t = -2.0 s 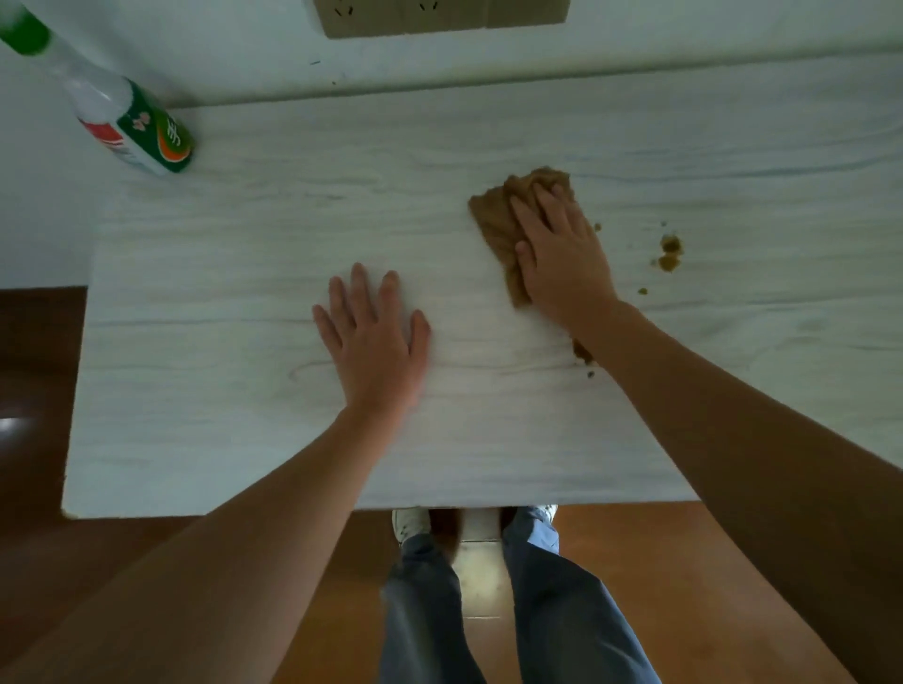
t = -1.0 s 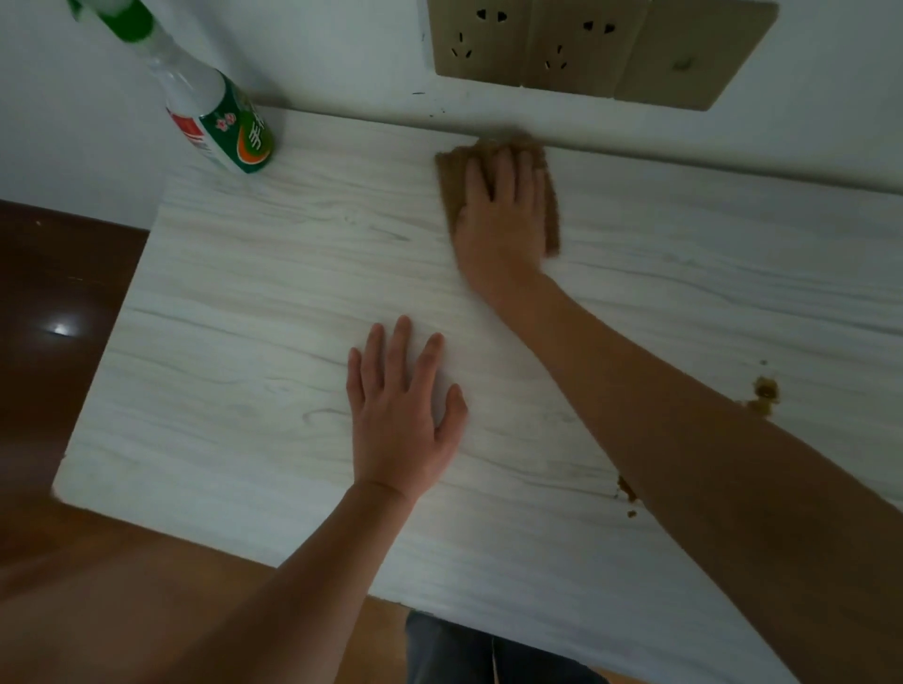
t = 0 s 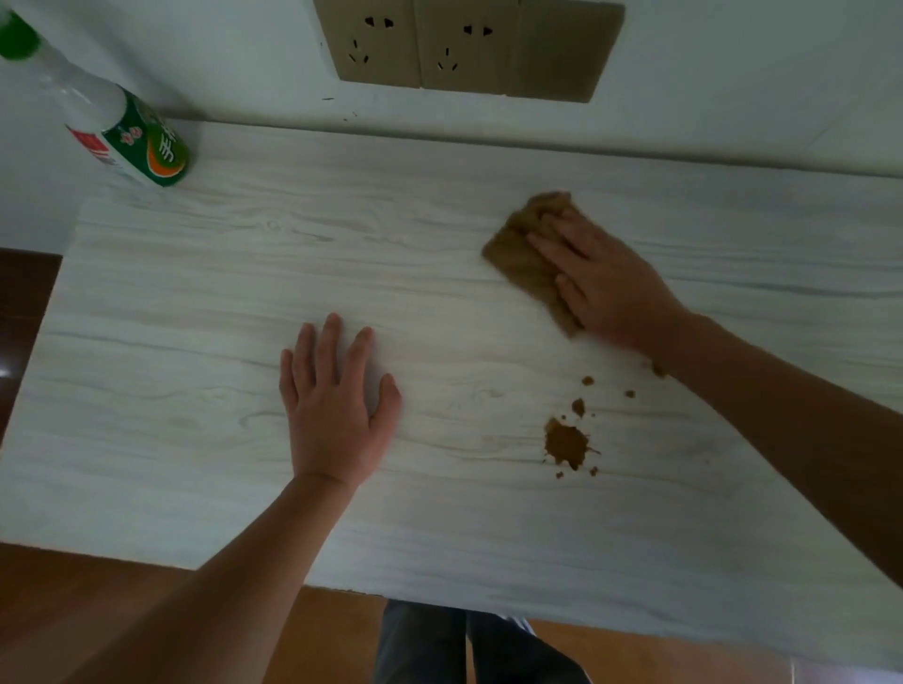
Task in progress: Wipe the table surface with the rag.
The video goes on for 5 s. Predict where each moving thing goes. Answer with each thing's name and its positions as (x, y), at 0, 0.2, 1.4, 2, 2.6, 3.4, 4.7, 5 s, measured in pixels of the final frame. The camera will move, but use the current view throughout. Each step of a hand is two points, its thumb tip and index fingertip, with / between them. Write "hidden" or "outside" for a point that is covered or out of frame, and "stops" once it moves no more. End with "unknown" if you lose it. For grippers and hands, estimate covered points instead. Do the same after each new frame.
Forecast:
brown cloth rag: (540, 254) (621, 190) (484, 399) (500, 328) (503, 492) (492, 515) (688, 314) (619, 398)
left hand: (381, 377)/(359, 333) (381, 378)/(359, 332) (384, 378)/(357, 333) (380, 377)/(358, 332) (410, 475)/(398, 419) (408, 470)/(397, 418) (545, 417)/(518, 363) (543, 413)/(518, 360)
right hand: (558, 274)/(541, 234) (631, 206)/(632, 163) (493, 444)/(474, 391) (493, 354)/(489, 304) (525, 529)/(506, 476) (510, 557)/(492, 498) (681, 336)/(684, 285) (633, 439)/(607, 393)

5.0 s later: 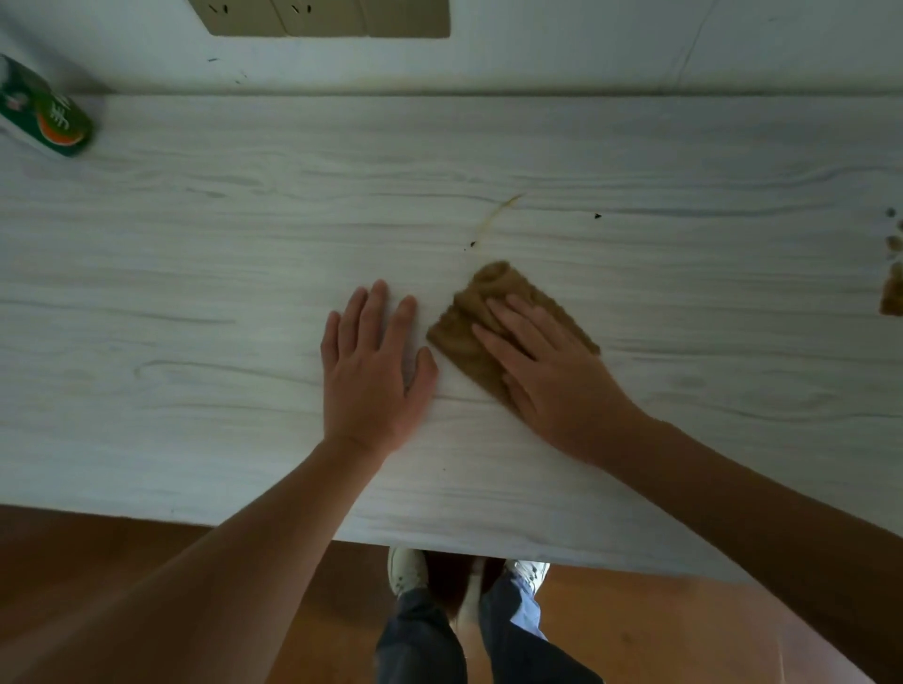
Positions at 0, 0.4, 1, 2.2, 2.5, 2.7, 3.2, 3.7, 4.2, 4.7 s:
brown cloth rag: (497, 329) (580, 193) (583, 244) (549, 132) (516, 187) (527, 239) (484, 240) (549, 190) (375, 199) (507, 137)
right hand: (510, 367)/(487, 325) (574, 214)/(579, 167) (606, 275)/(590, 233) (567, 155)/(547, 118) (535, 215)/(510, 183) (554, 258)/(525, 234) (495, 272)/(474, 230) (559, 211)/(554, 168) (385, 222)/(360, 187) (498, 157)/(497, 111)

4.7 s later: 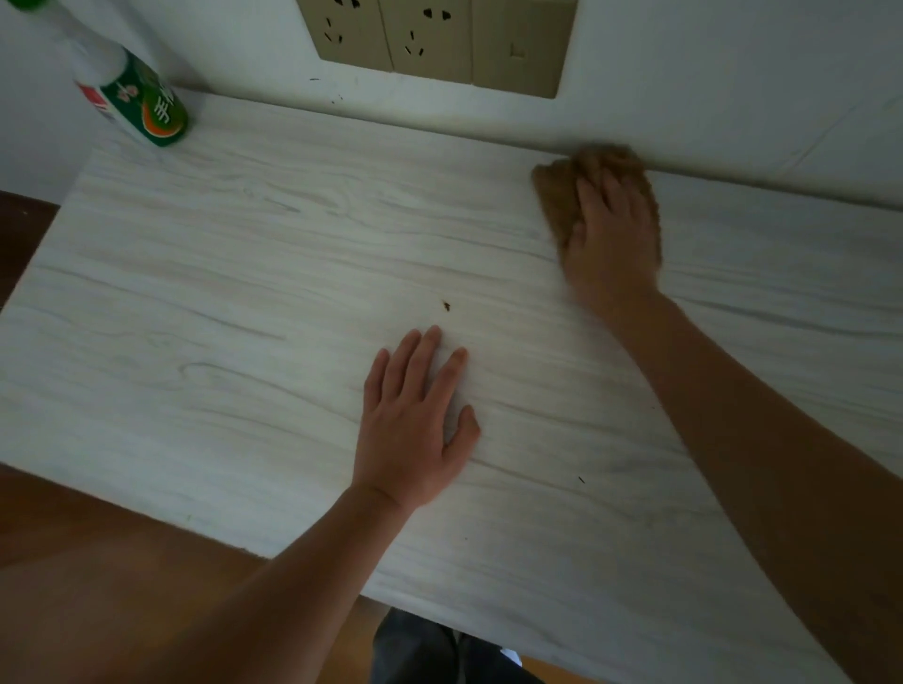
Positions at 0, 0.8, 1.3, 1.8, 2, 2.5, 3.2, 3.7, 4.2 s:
brown cloth rag: (593, 203) (533, 248) (508, 323) (485, 272) (469, 278) (494, 385) (427, 390) (525, 360) (437, 405)
left hand: (464, 405)/(454, 349) (465, 406)/(455, 351) (459, 411)/(459, 369) (375, 403)/(372, 355) (375, 402)/(372, 354) (372, 403)/(369, 355) (362, 394)/(369, 355) (352, 386)/(354, 348) (356, 386)/(354, 346)
right hand: (579, 222)/(587, 175) (545, 272)/(528, 232) (522, 352)/(500, 306) (506, 296)/(484, 259) (495, 297)/(474, 263) (491, 422)/(494, 362) (433, 391)/(436, 369) (518, 385)/(536, 337) (436, 439)/(435, 387)

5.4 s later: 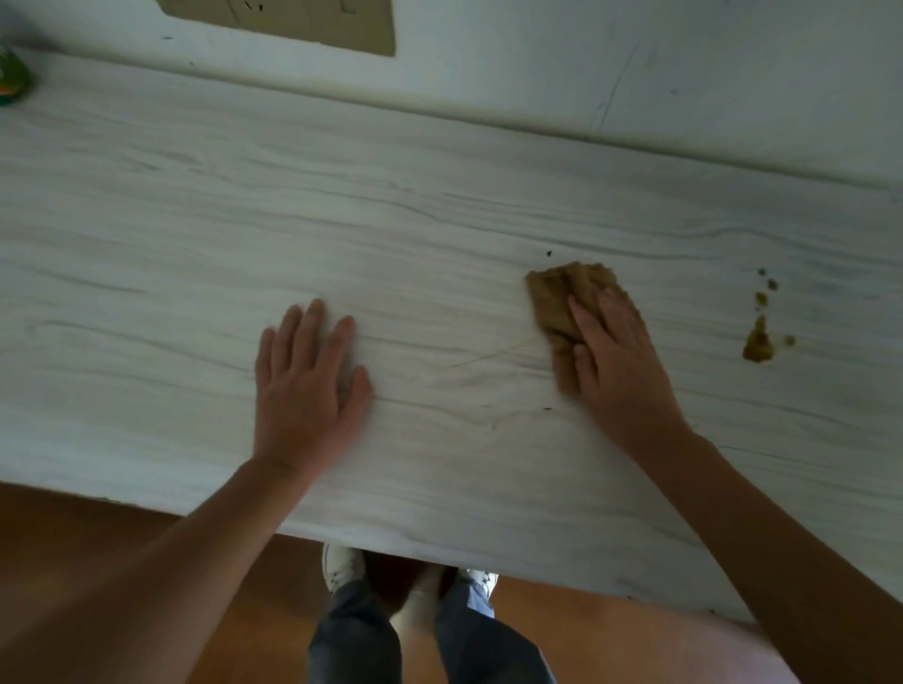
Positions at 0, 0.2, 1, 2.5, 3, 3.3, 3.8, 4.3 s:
brown cloth rag: (576, 319) (602, 254) (549, 197) (517, 290) (504, 410) (418, 470) (349, 468) (328, 439)
left hand: (353, 370)/(340, 323) (352, 365)/(339, 319) (353, 364)/(338, 317) (352, 364)/(339, 318) (349, 365)/(339, 321) (286, 414)/(296, 365) (234, 433)/(241, 382) (238, 429)/(241, 379)
right hand: (581, 345)/(579, 299) (600, 278)/(603, 235) (558, 220)/(548, 185) (548, 317)/(520, 282) (511, 442)/(500, 391) (429, 510)/(414, 454) (358, 508)/(347, 451) (316, 465)/(327, 407)

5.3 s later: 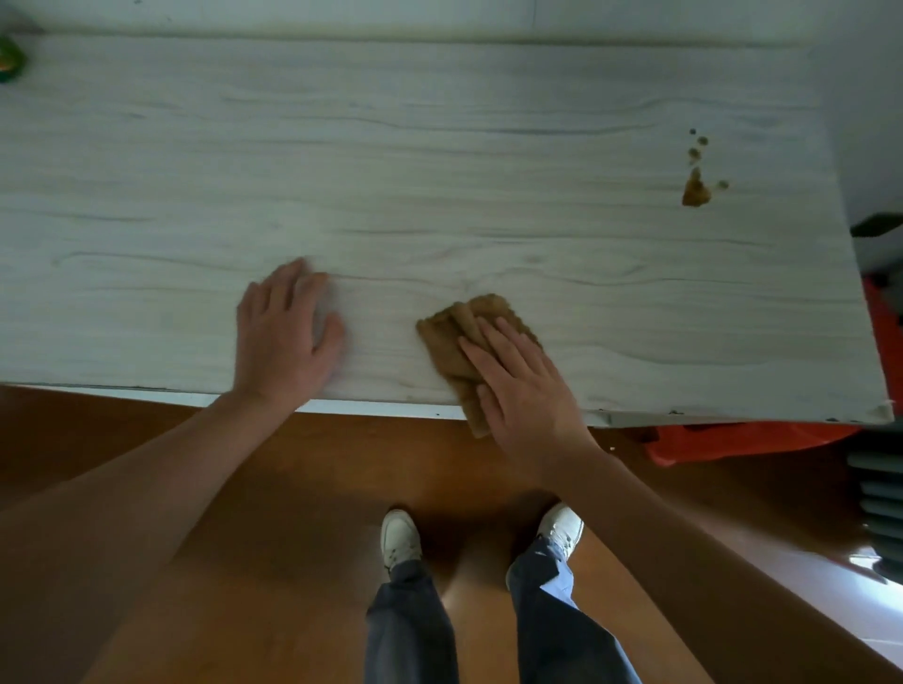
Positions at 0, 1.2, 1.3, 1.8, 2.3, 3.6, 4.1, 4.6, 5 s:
brown cloth rag: (474, 353) (780, 307) (775, 276) (752, 230) (750, 234) (728, 76) (709, 167) (677, 211) (717, 124)
left hand: (334, 318)/(319, 282) (596, 285)/(577, 245) (594, 285)/(576, 246) (593, 284)/(573, 246) (594, 281)/(571, 244) (605, 269)/(578, 232) stops
right hand: (480, 382)/(467, 335) (769, 326)/(786, 281) (761, 294)/(778, 252) (729, 256)/(773, 201) (729, 242)/(770, 194) (741, 83)/(742, 47) (731, 174)/(704, 139) (692, 230)/(664, 187) (722, 137)/(725, 95)

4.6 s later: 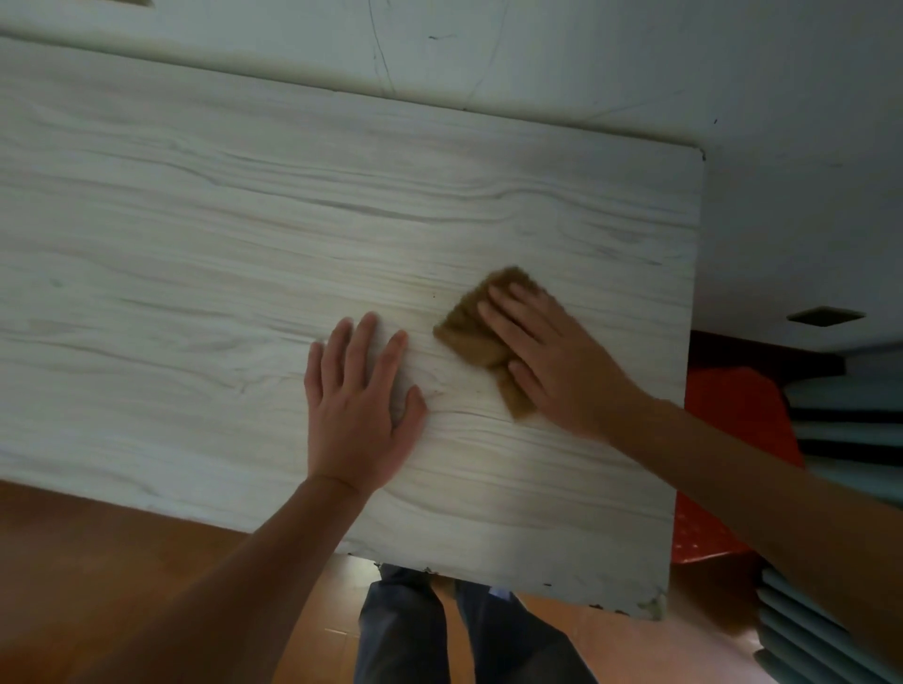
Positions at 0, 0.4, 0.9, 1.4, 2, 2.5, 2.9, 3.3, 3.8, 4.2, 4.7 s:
brown cloth rag: (499, 333) (579, 229) (605, 320) (530, 319) (649, 200) (570, 418) (549, 310) (448, 319) (494, 290) (400, 337) (419, 322)
left hand: (411, 386)/(393, 332) (411, 386)/(393, 334) (409, 386)/(392, 336) (410, 386)/(393, 335) (409, 386)/(392, 335) (411, 388)/(393, 335) (403, 396)/(395, 344) (294, 396)/(289, 342) stops
right hand: (511, 357)/(491, 303) (578, 246)/(593, 196) (621, 344)/(611, 293) (539, 348)/(532, 294) (655, 221)/(669, 173) (562, 449)/(574, 386) (552, 332)/(563, 284) (426, 345)/(429, 299) (472, 305)/(489, 259) (392, 366)/(418, 294) (431, 350)/(431, 293)

